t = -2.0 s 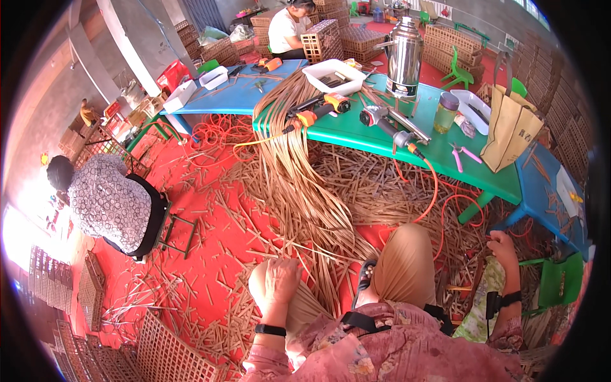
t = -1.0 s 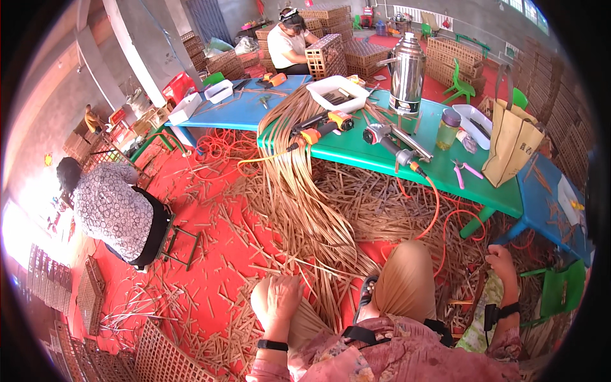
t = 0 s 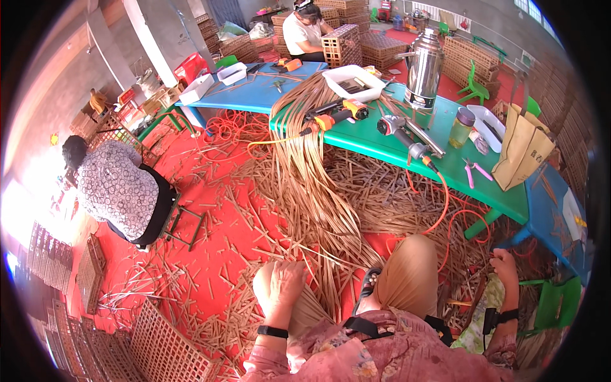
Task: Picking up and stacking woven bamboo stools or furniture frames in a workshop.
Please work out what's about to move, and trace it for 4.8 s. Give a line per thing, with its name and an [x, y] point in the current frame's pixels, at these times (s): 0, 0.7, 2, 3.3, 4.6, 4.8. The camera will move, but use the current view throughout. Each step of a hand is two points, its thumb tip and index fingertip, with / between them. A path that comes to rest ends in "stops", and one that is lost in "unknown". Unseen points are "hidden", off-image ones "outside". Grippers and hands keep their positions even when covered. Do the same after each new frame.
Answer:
right hand: [493, 262]/[495, 250] [493, 262]/[495, 252] [491, 263]/[497, 262] [465, 269]/[469, 259] [410, 280]/[435, 257] [409, 280]/[435, 257]

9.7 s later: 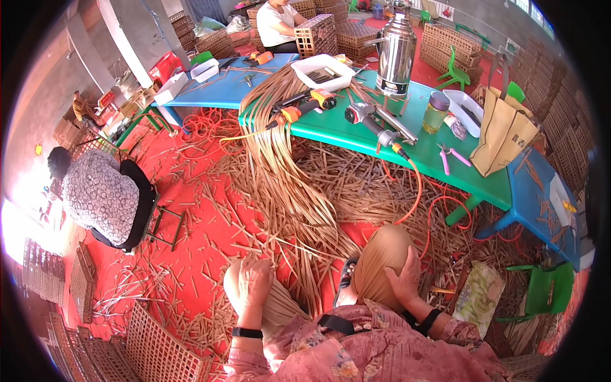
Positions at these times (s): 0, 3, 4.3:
left hand: [273, 269]/[271, 267] [153, 276]/[154, 270] [238, 365]/[241, 369]

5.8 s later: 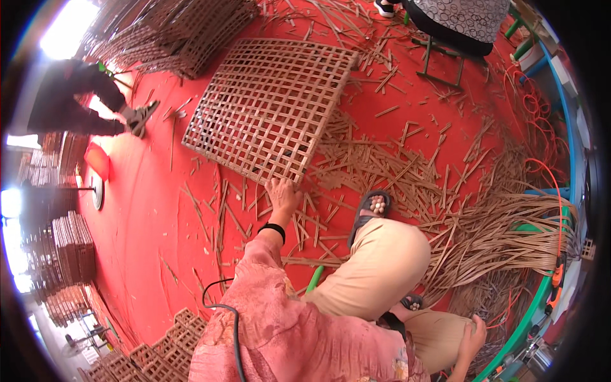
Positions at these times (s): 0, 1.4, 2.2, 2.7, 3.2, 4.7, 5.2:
woven lattice tray frame: [270, 108] [180, 125] [189, 115] [211, 111] [200, 133] [143, 31] [121, 52]
left hand: [296, 192]/[291, 187] [134, 168]/[140, 179] [149, 158]/[145, 157] [167, 142]/[162, 143] [141, 175]/[139, 174] [217, 205]/[202, 191] [187, 197]/[171, 192]
right hand: [469, 327]/[476, 318] [459, 314]/[465, 309] [459, 313]/[467, 308] [462, 318]/[470, 311] [464, 327]/[474, 318] [489, 258]/[488, 250] [516, 155]/[516, 155]

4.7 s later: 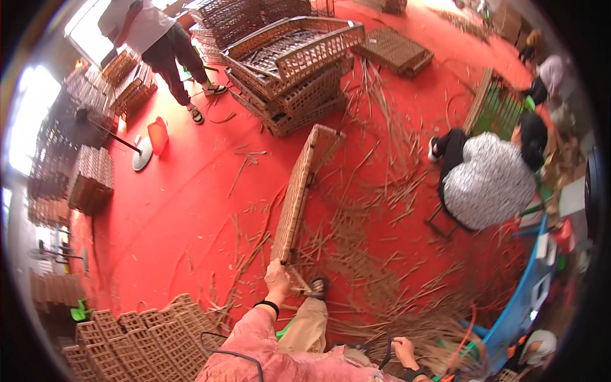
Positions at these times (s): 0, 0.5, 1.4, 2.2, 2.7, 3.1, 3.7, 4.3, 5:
woven lattice tray frame: [302, 196] [275, 178] [281, 159] [275, 147] [285, 77] stops
woven lattice tray frame with black corner braces: [291, 50] [291, 50] [291, 50] [291, 50] [291, 50] [304, 48] [301, 46] [311, 11] [285, 12]
left hand: [286, 271]/[281, 261] [268, 256]/[258, 248] [275, 209]/[260, 211] [281, 224]/[275, 221] [275, 144]/[269, 151] [299, 53]/[293, 56] [321, 53]/[310, 57] outside/[283, 1] [224, 29]/[213, 32]
right hand: [394, 344]/[396, 341] [427, 308]/[428, 308] [422, 137]/[420, 137] [360, 61]/[362, 64] [373, 58]/[376, 66] [381, 48]/[378, 58] [379, 51]/[376, 54] outside/[376, 2] outside

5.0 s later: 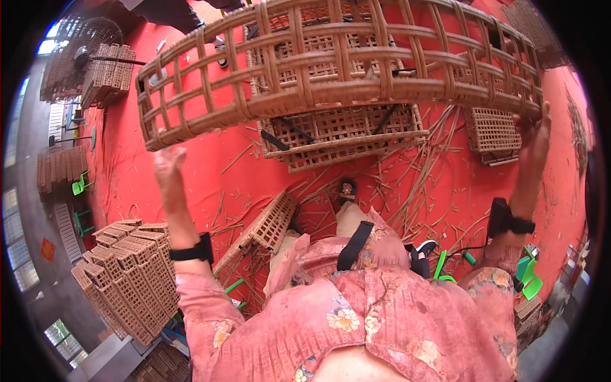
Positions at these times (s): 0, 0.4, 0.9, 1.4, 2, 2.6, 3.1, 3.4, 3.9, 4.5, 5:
woven lattice tray frame: [262, 229] [262, 229] [262, 229] [262, 229] [262, 229] [262, 229] [262, 229] [262, 229] [223, 247] [215, 259] [181, 283]
woven lattice tray frame with black corner braces: [342, 67] [349, 63] [343, 45] [353, 63] [371, 95] [363, 98] [343, 109] [352, 98] [356, 96] [337, 107] [337, 107]
left hand: [175, 145]/[164, 130] [225, 104]/[208, 92] [218, 59]/[211, 48] [146, 7]/outside [247, 57]/[250, 53] [248, 108]/[235, 111] [247, 266]/[243, 271] [250, 253]/[259, 262] [235, 239]/[230, 254] [234, 254]/[231, 249] [190, 270]/[190, 264]
right hand: [545, 109]/[530, 99] [488, 91]/[479, 85] [492, 76]/[480, 68] [538, 73]/[528, 62] [511, 83]/[500, 82] [427, 93]/[435, 87] [413, 95]/[417, 94] [442, 131]/[447, 140] [445, 133]/[452, 137] [389, 180]/[398, 171] [311, 225]/[317, 216]

